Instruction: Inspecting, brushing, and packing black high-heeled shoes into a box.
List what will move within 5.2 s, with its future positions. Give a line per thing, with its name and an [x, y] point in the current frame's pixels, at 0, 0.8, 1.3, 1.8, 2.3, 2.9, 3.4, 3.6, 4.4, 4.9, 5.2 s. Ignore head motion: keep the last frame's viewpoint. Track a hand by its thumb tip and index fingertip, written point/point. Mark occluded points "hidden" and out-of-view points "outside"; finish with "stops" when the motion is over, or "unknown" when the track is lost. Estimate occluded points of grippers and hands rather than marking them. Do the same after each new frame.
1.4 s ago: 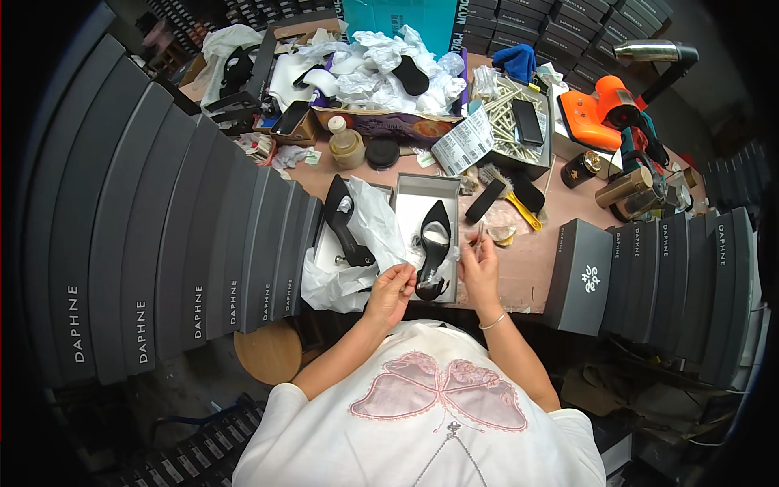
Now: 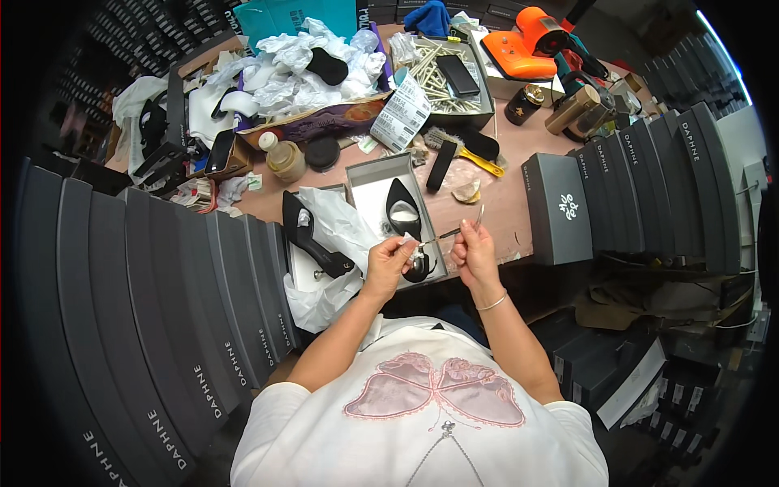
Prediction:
small metal thread snips: [480, 218] [512, 212] [506, 286] [472, 285] [466, 283] [464, 282] [456, 280] [447, 282] [448, 235] [509, 222] [485, 234]
small white paper strap wrapper: hidden [461, 250] [450, 268] [448, 278] [446, 277] [448, 277] [441, 276] [431, 279] [428, 291] hidden hidden
left hand: [414, 243]/[417, 248] [532, 293]/[528, 291] [449, 273]/[455, 266] [447, 285]/[453, 276] [441, 285]/[445, 279] [434, 279]/[441, 279] [435, 282]/[438, 280] [433, 284]/[435, 282] [426, 295]/[424, 293] [540, 308]/[537, 300] [492, 295]/[492, 293]
right hand: [463, 220]/[463, 227] [493, 220]/[494, 224] [488, 289]/[490, 288] [466, 291]/[462, 271] [462, 288]/[460, 270] [459, 288]/[456, 271] [452, 287]/[449, 271] [448, 288]/[444, 272] [437, 239]/[446, 243] [496, 231]/[496, 223] [477, 240]/[476, 226]

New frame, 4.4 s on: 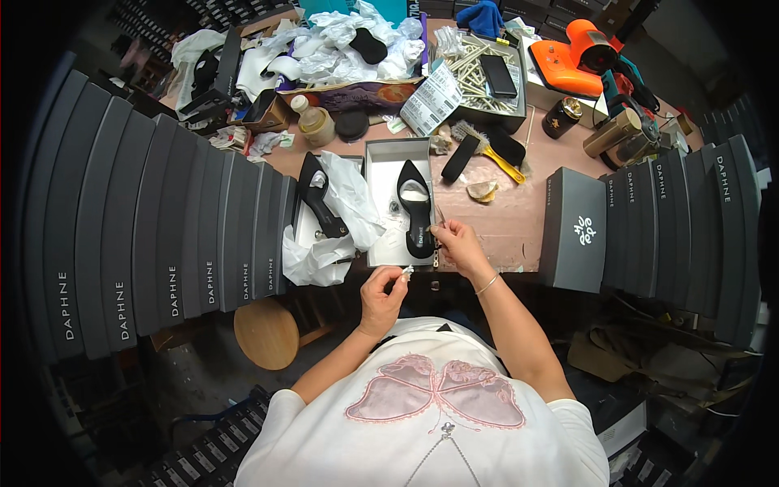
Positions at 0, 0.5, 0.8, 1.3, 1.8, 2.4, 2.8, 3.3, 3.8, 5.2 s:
black high-heeled shoe: [319, 198] [319, 198] [319, 198] [319, 198] [312, 186] [328, 145] [379, 174] [443, 201] [499, 202] [389, 218]
small metal thread snips: [441, 220] [507, 223] [488, 234] [426, 171] [356, 109] [356, 109] [356, 109] hidden hidden hidden
white tissue wrapping sheet: [352, 200] [352, 200] [352, 200] [352, 200] [352, 200] [352, 200] [352, 200] [353, 203] [394, 128] [398, 175]
left hand: [405, 275]/[405, 273] [528, 327]/[528, 318] [478, 297]/[479, 296] [317, 235]/[317, 228] [310, 197]/[314, 189] [314, 163]/[320, 151] [366, 210]/[381, 208] [316, 145]/[313, 153] [391, 135]/[380, 142] [350, 215]/[360, 202]
right hand: [434, 225]/[442, 231] [495, 231]/[500, 224] [481, 240]/[484, 227] [396, 136]/[400, 122] [400, 213]/[400, 202] [372, 227]/[353, 231] [379, 225]/[390, 188] [459, 251]/[441, 213] [546, 267]/[497, 246] [381, 239]/[385, 214]

